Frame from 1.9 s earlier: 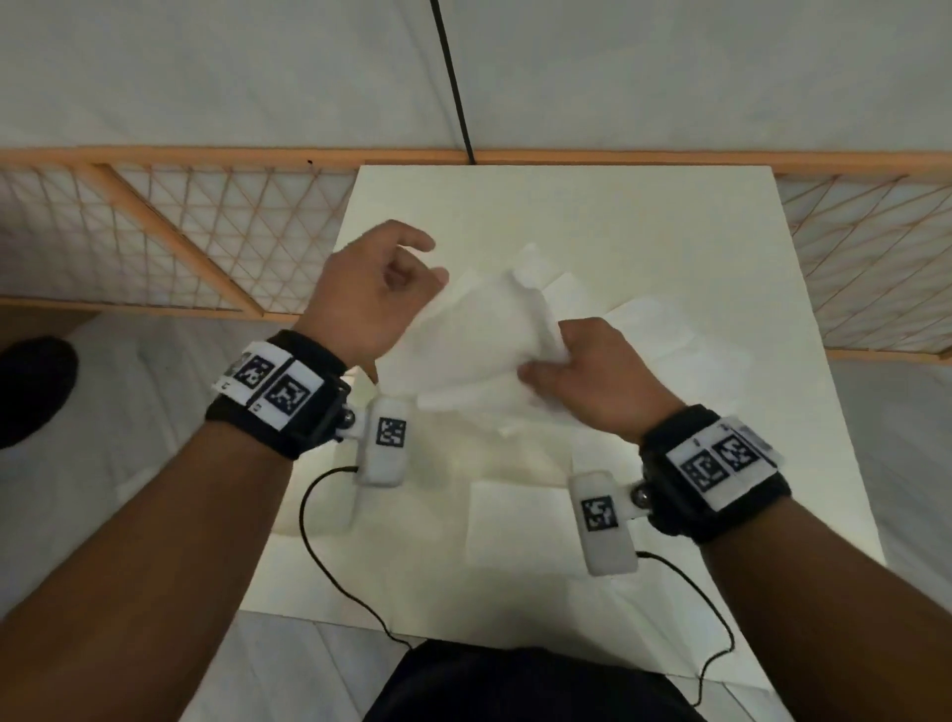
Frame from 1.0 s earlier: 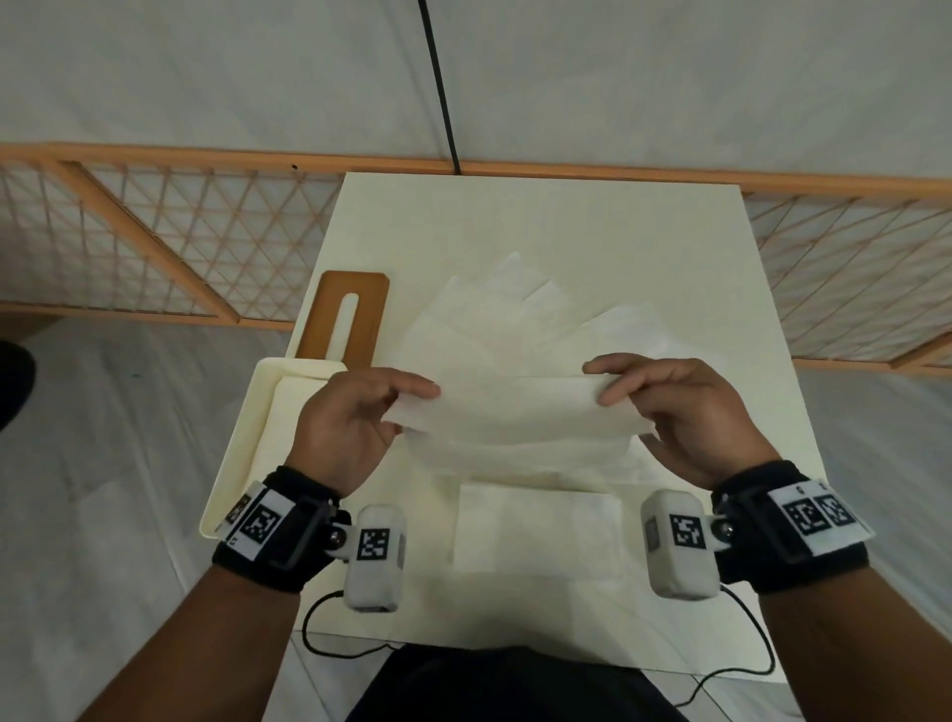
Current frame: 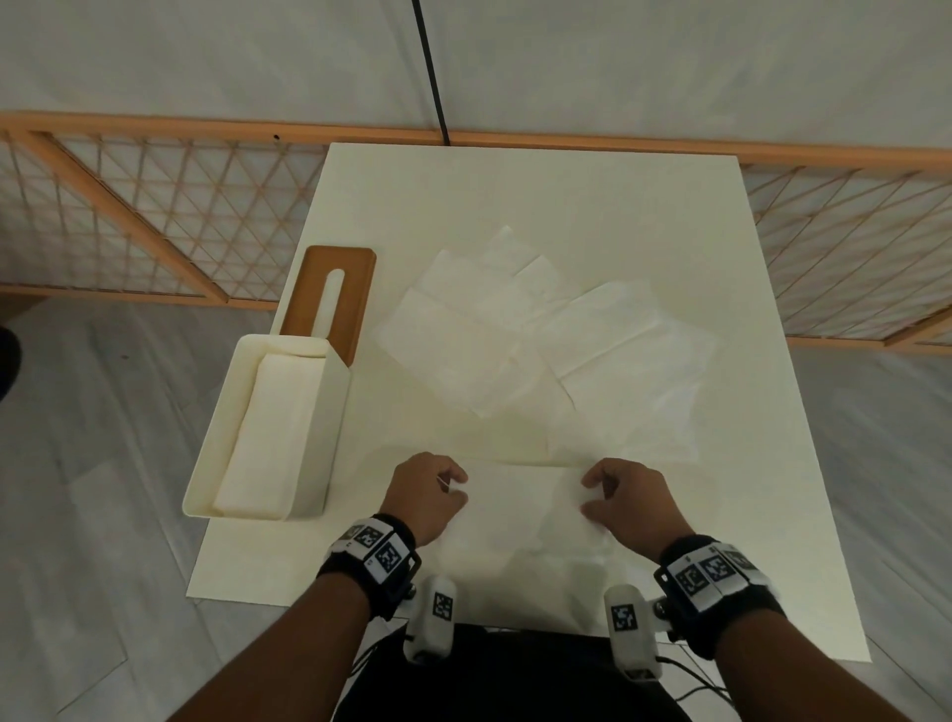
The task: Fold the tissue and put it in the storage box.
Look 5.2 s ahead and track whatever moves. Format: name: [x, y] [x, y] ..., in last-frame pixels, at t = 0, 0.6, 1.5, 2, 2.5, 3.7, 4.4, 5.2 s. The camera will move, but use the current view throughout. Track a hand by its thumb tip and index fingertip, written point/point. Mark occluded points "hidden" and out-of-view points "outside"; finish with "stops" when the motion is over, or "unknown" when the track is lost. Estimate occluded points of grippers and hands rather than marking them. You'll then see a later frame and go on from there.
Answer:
white tissue: [458, 351] [458, 351] [470, 358] [473, 381] [433, 357] [475, 341] [507, 483] [526, 515]
left hand: [463, 492]/[464, 480] [439, 392]/[439, 388] [462, 394]/[464, 394] [466, 393]/[460, 404] [391, 279]/[410, 281] [391, 336]/[414, 310] [449, 470]/[449, 445] [453, 499]/[462, 487]
right hand: [593, 513]/[589, 493] [590, 484]/[595, 470] [516, 421]/[504, 385] [526, 428]/[514, 428] [507, 429]/[505, 395] [600, 335]/[581, 313] [581, 478]/[575, 442] [592, 515]/[585, 489]

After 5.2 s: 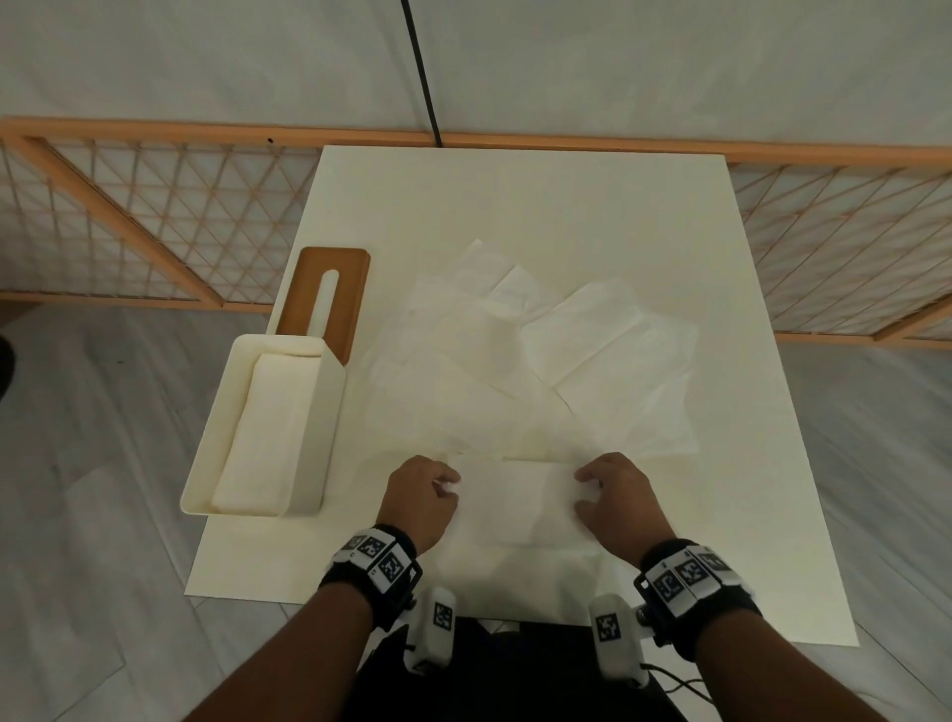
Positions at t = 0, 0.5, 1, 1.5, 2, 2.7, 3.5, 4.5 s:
white tissue: [446, 399] [446, 399] [446, 399] [462, 370] [493, 414] [497, 408] [504, 444] [517, 502]
left hand: [449, 494]/[457, 482] [440, 486]/[446, 477] [414, 490]/[413, 487] [445, 448]/[400, 385] [426, 372]/[436, 369] [433, 415]/[443, 397] [424, 420]/[430, 416] [454, 491]/[458, 486]
right hand: [585, 507]/[578, 482] [562, 465]/[554, 443] [525, 408]/[518, 412] [525, 341]/[524, 352] [561, 369]/[553, 371] [566, 412]/[549, 402] [593, 420]/[578, 418] [590, 482]/[585, 465]

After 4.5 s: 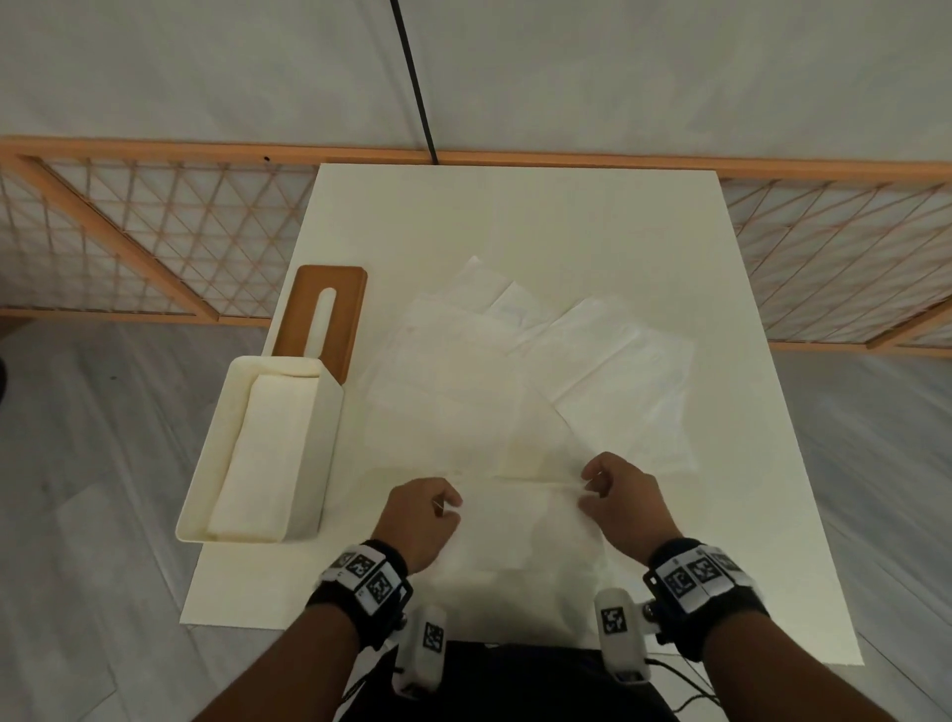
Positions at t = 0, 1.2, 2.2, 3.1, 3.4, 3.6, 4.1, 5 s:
white tissue: [446, 405] [481, 401] [503, 433] [499, 468] [517, 522] [515, 519] [508, 525] [508, 525]
left hand: [454, 513]/[457, 508] [442, 370]/[438, 392] [452, 428]/[459, 418] [437, 437]/[441, 419] [453, 516]/[453, 498] [453, 518]/[454, 501] [439, 443]/[436, 424] [430, 410]/[432, 417]
right hand: [591, 502]/[586, 485] [500, 451]/[505, 350] [566, 426]/[555, 420] [572, 447]/[572, 430] [588, 515]/[582, 500] [588, 514]/[575, 497] [580, 497]/[573, 479] [574, 476]/[570, 466]

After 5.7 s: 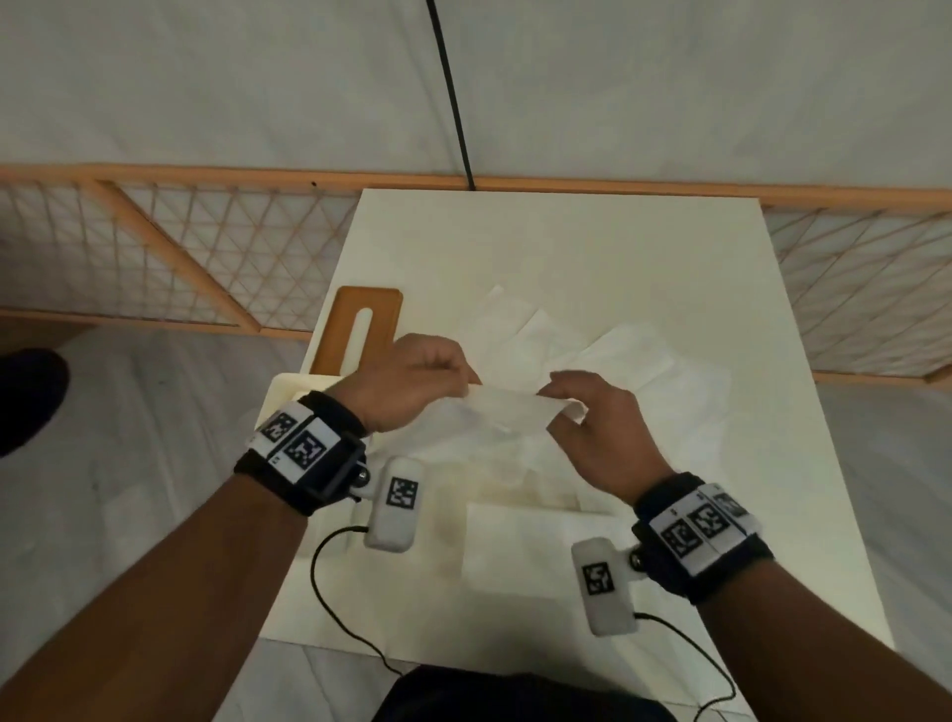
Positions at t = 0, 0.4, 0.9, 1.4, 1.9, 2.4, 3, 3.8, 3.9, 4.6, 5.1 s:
white tissue: [476, 424] [526, 467] [520, 478] [502, 460] [442, 443] [463, 425] [511, 457] [537, 445] [538, 472] [539, 548] [547, 562]
left hand: [468, 385]/[469, 394] [460, 464]/[466, 424] [458, 425]/[440, 407] [413, 420]/[406, 400] [414, 404]/[423, 394] [428, 379]/[448, 356] [453, 438]/[458, 411] [449, 448]/[463, 424] [428, 453]/[457, 450] [482, 537]/[480, 526] [485, 508]/[477, 501]
right hand: [551, 416]/[539, 406] [587, 422]/[585, 424] [597, 428]/[593, 450] [593, 424]/[588, 447] [643, 423]/[629, 431] [532, 404]/[512, 375] [578, 432]/[557, 436] [625, 452]/[610, 445] [640, 462]/[637, 468] [609, 557]/[606, 536] [612, 551]/[609, 527]

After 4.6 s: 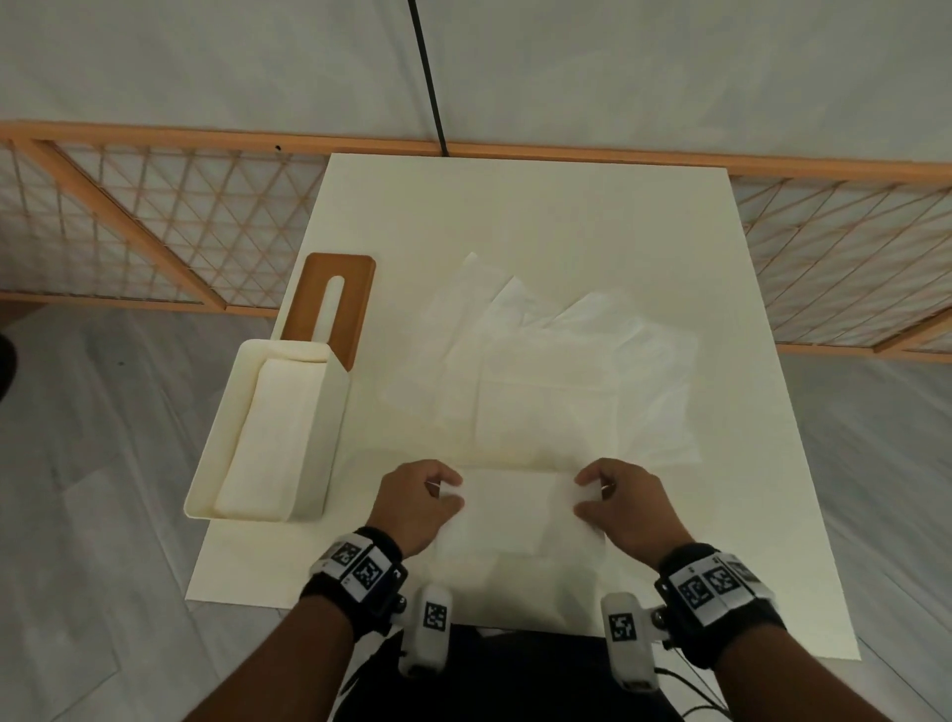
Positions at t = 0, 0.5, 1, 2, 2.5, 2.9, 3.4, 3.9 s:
white tissue: [547, 390] [547, 390] [547, 390] [486, 439] [522, 447] [512, 490] [517, 511] [518, 511]
left hand: [460, 496]/[457, 486] [462, 469]/[455, 462] [500, 397]/[482, 378] [409, 419]/[383, 371] [436, 432]/[445, 399] [418, 431]/[439, 447] [451, 494]/[451, 479] [467, 458]/[455, 451]
right hand: [583, 510]/[579, 490] [585, 506]/[583, 483] [611, 475]/[617, 458] [553, 410]/[540, 399] [599, 440]/[590, 435] [598, 456]/[587, 459] [593, 514]/[587, 495] [585, 493]/[584, 475]

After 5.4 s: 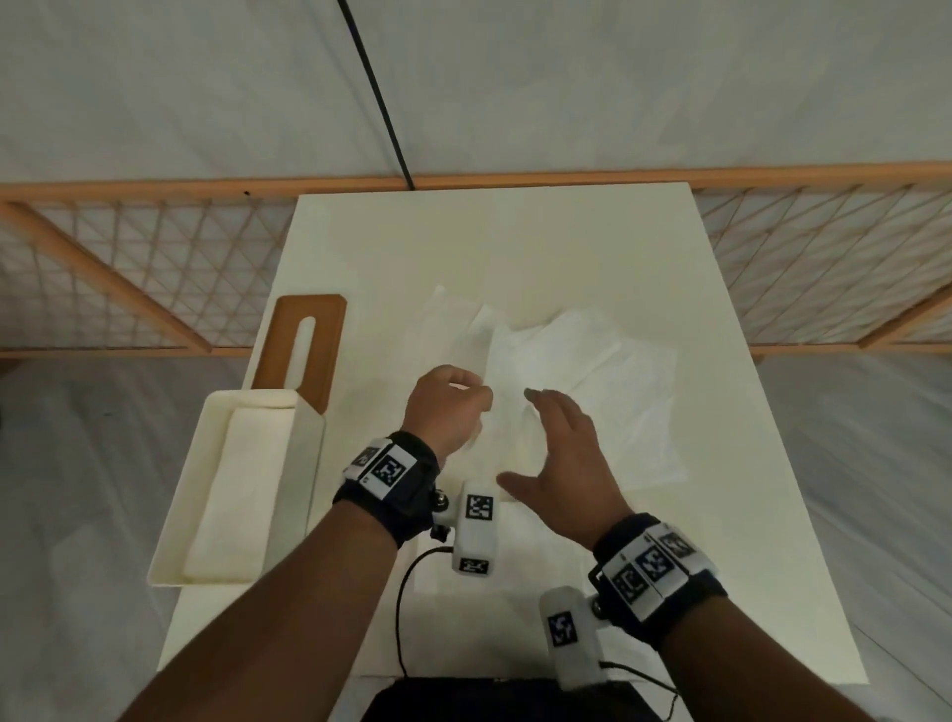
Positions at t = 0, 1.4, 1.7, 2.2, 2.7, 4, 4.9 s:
white tissue: [473, 380] [437, 448] [435, 457] [473, 486] [505, 558] [509, 547] [509, 547]
white tissue: hidden [458, 388] [458, 388] [458, 388] [458, 388] [458, 388] [445, 372]
left hand: [483, 396]/[483, 381] [428, 420]/[424, 377] [360, 419]/[348, 387] [394, 464]/[408, 465] [433, 555]/[436, 530] [496, 419]/[491, 410] [361, 326]/[354, 303]
right hand: [502, 477]/[525, 396] [456, 444]/[463, 450] [519, 443]/[502, 449] [561, 429]/[542, 408] [568, 554]/[555, 525] [584, 501]/[582, 487] [492, 347]/[502, 356]

